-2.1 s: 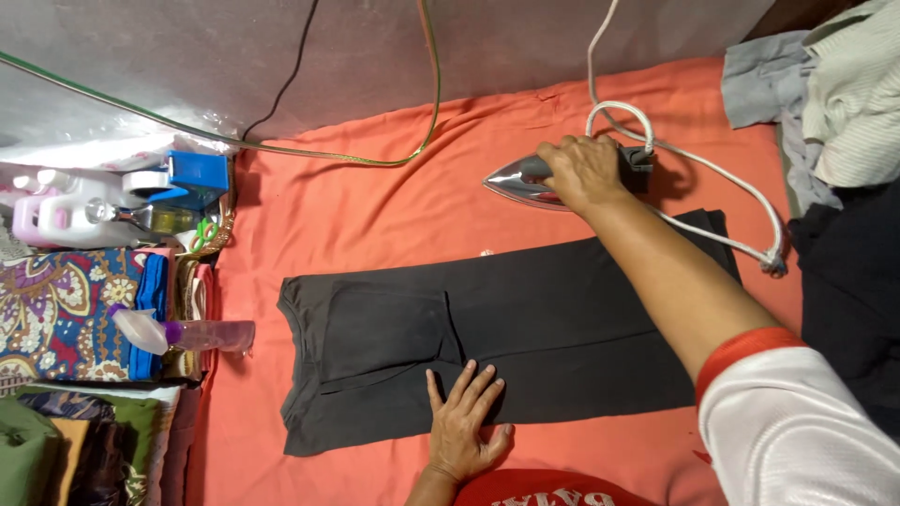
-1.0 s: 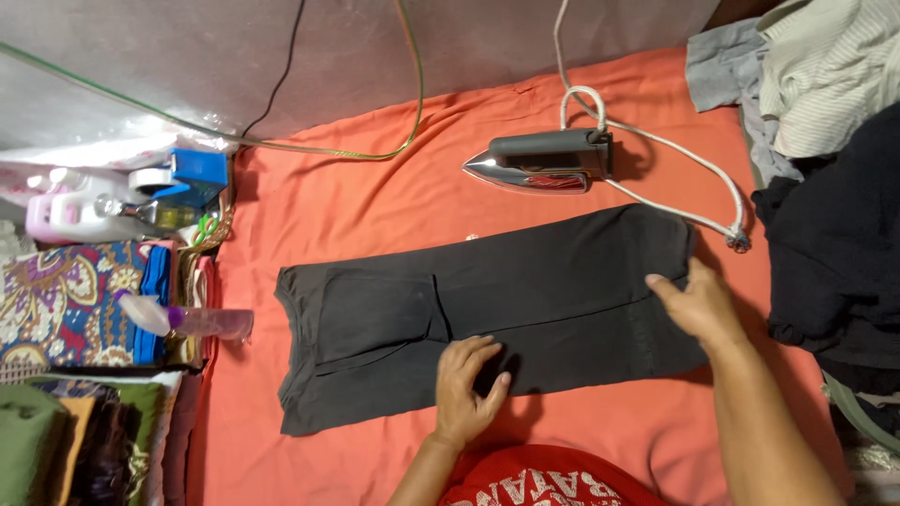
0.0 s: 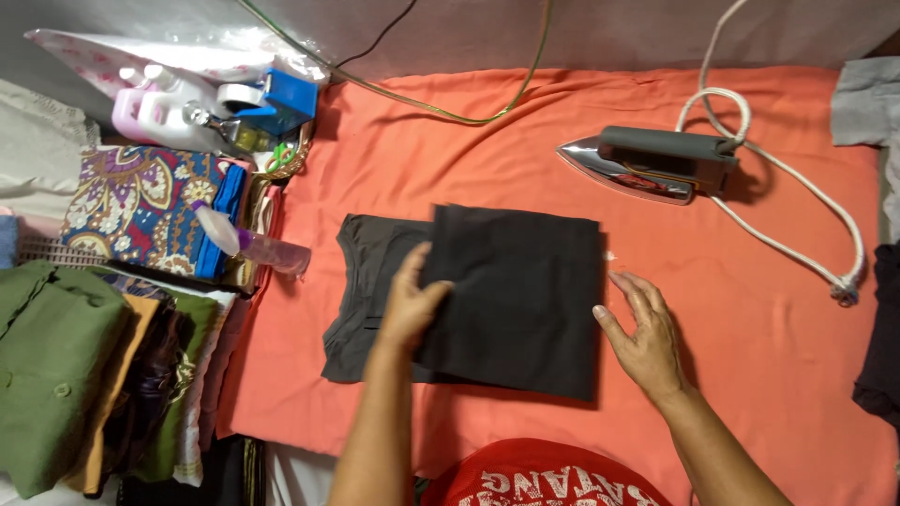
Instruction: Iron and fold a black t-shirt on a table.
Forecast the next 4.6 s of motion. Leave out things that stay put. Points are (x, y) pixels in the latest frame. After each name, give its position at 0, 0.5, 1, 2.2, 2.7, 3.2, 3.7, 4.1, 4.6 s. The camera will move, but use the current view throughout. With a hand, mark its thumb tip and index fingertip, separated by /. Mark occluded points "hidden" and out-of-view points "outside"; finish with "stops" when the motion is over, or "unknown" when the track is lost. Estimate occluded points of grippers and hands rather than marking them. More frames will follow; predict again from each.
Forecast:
plain charcoal-black t-shirt: (478, 299) (447, 305) (512, 309) (495, 312) (495, 313) (507, 315) (523, 226) (525, 294) (524, 295)
left hand: (449, 286)/(435, 243) (363, 281)/(355, 268) (424, 300)/(411, 276) (401, 347)/(374, 318) (472, 330)/(455, 294) (405, 276)/(382, 272) (383, 243)/(375, 228) (397, 353)/(408, 347) (461, 319)/(464, 287)
right hand: (597, 310)/(611, 272) (525, 315)/(542, 304) (612, 316)/(625, 286) (558, 400)/(553, 347) (502, 325)/(508, 273) (569, 244)/(577, 241) (673, 241)/(658, 230) (642, 380)/(616, 376) (547, 347)/(560, 293)

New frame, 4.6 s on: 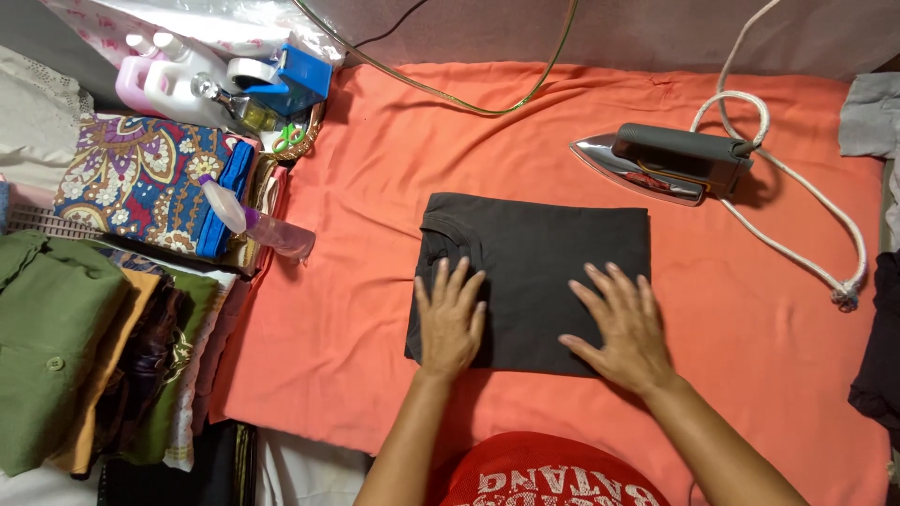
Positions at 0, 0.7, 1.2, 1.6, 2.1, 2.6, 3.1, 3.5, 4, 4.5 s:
grey corded clothes iron: (664, 163) (664, 163) (700, 198) (620, 245) (621, 308) (593, 240) (506, 218) (492, 204) (481, 202) (579, 239)
left hand: (471, 308)/(475, 276) (468, 256)/(441, 223) (468, 251)/(447, 212) (454, 238)/(410, 219) (450, 237)/(414, 217) (428, 221)/(420, 225) (418, 225)/(408, 224) stops
right hand: (559, 338)/(574, 285) (616, 165)/(647, 123) (658, 172)/(709, 148) (577, 250)/(612, 231) (582, 309)/(615, 292) (555, 244)/(590, 224) (475, 223)/(491, 200) (460, 210)/(480, 188) (449, 211)/(465, 189) (538, 235)/(565, 211)

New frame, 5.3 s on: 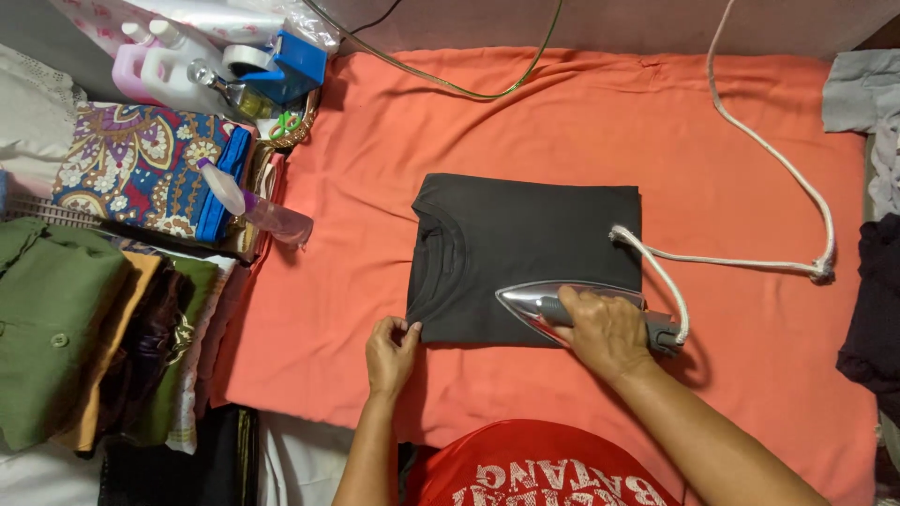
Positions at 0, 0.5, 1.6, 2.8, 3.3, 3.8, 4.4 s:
grey corded clothes iron: (588, 315) (526, 328) (787, 327) (737, 261) stops
plain charcoal-black t-shirt: (527, 264) (527, 264) (527, 264) (528, 300) (516, 295) (476, 332) (23, 327)
left hand: (418, 324)/(406, 329) (421, 323)/(412, 325) (455, 317)/(425, 310) (420, 294)/(422, 286) (419, 327)/(434, 317) (305, 332)/(338, 303) outside
right hand: (541, 322)/(571, 305) (499, 348)/(505, 319) (737, 320)/(784, 306) (608, 322)/(608, 313) (594, 322)/(592, 300) (580, 346)/(581, 293) (69, 344)/(56, 285)

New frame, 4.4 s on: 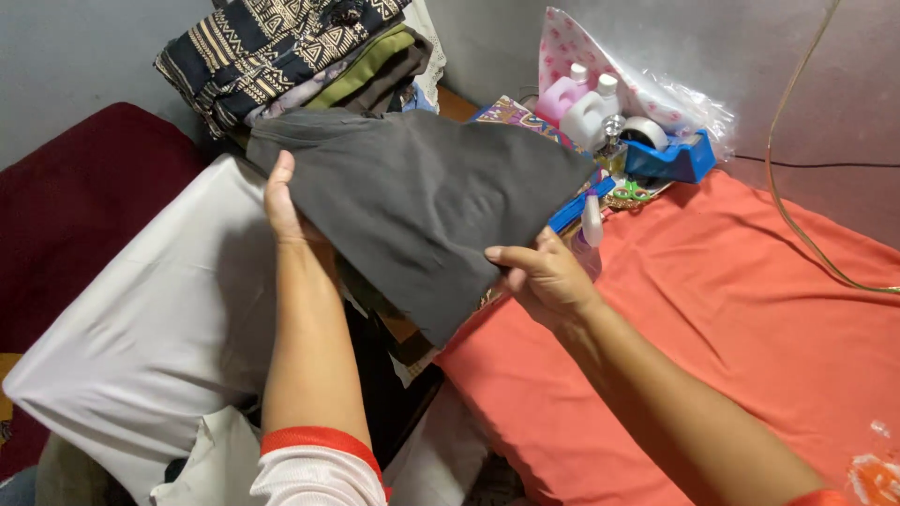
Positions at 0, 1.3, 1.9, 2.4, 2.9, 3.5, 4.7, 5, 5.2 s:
plain charcoal-black t-shirt: (422, 204) (520, 248) stops
black Pikachu print t-shirt: outside outside outside outside outside outside (671, 471) (640, 446) (636, 455)
left hand: (285, 149)/(320, 146) (367, 246)/(359, 223) (659, 458)/(678, 437) outside outside outside (719, 436)/(715, 397) (681, 385)/(660, 351) outside/(772, 437)
right hand: (492, 252)/(495, 197) (484, 305)/(501, 269) (658, 468)/(661, 449) outside outside outside outside outside outside

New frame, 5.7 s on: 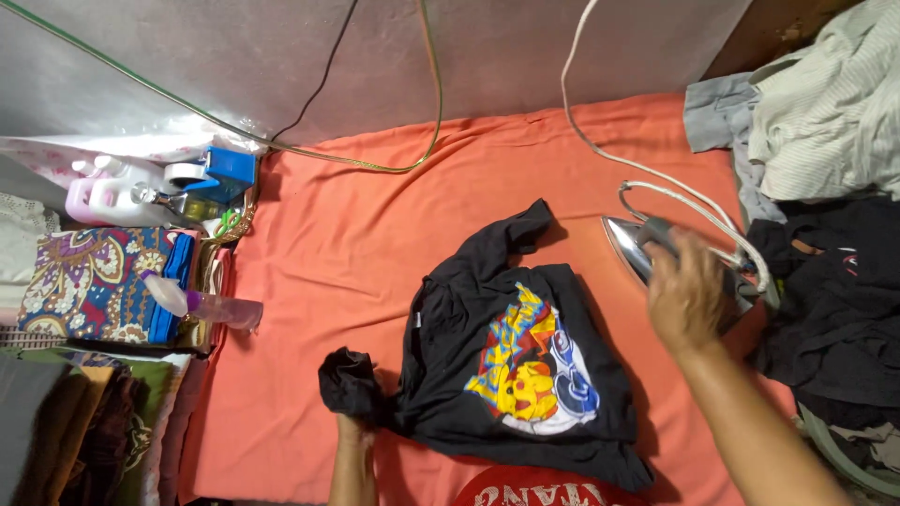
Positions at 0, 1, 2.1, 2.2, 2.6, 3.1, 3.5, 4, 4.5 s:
grey corded clothes iron: (675, 264) (683, 282) stops
black Pikachu print t-shirt: (499, 363) (517, 333) (498, 344) (497, 324) (469, 206) (499, 291) (477, 304) (484, 278) (473, 171)
left hand: (371, 364)/(377, 355) (428, 296)/(425, 301) (386, 339)/(398, 325) (366, 297)/(392, 285) (240, 141)/(268, 106) (550, 425)/(500, 348) (450, 338)/(434, 329) (380, 335)/(385, 326) (268, 177)/(254, 164)
right hand: (657, 263)/(651, 244) (552, 446)/(541, 439) (600, 373)/(584, 363) (607, 331)/(603, 320) (773, 242)/(766, 231) (523, 365)/(520, 349) (559, 360)/(565, 320) (633, 278)/(642, 263) (630, 71)/(637, 13)

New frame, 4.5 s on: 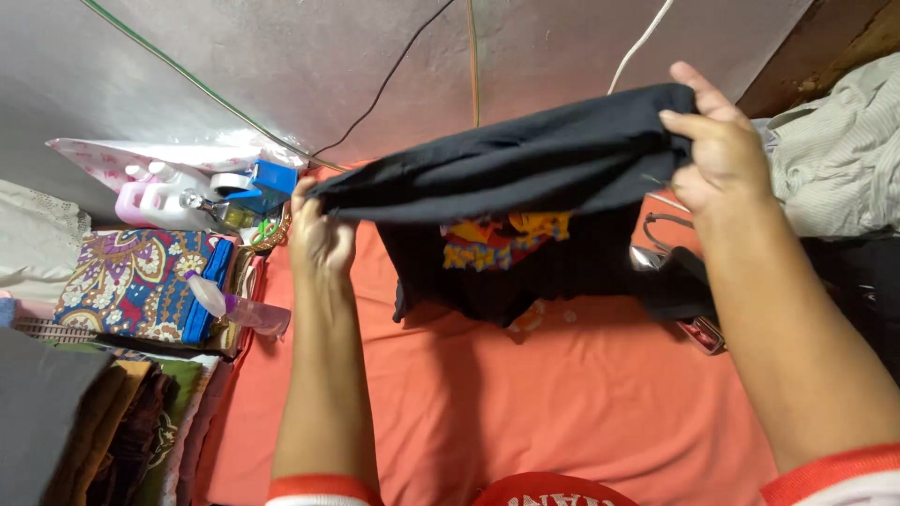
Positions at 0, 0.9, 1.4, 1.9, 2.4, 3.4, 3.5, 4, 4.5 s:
black Pikachu print t-shirt: (506, 197) (514, 291) (515, 299) (530, 312) (534, 317) (532, 309) (530, 309) (535, 304) (531, 322)
left hand: (320, 189)/(309, 177) (418, 404)/(411, 389) (419, 417)/(412, 411) (416, 450)/(407, 448) (434, 448)/(425, 430) (481, 445)/(439, 384) (480, 451)/(461, 391) (470, 425)/(454, 406) (427, 462)/(433, 447)
right hand: (665, 114)/(672, 66) (640, 373)/(643, 344) (682, 396)/(675, 382) (730, 405)/(715, 394) (711, 414)/(723, 397) (723, 403)/(719, 387) (724, 396)/(724, 384) (729, 397)/(729, 380) (711, 418)/(709, 391)

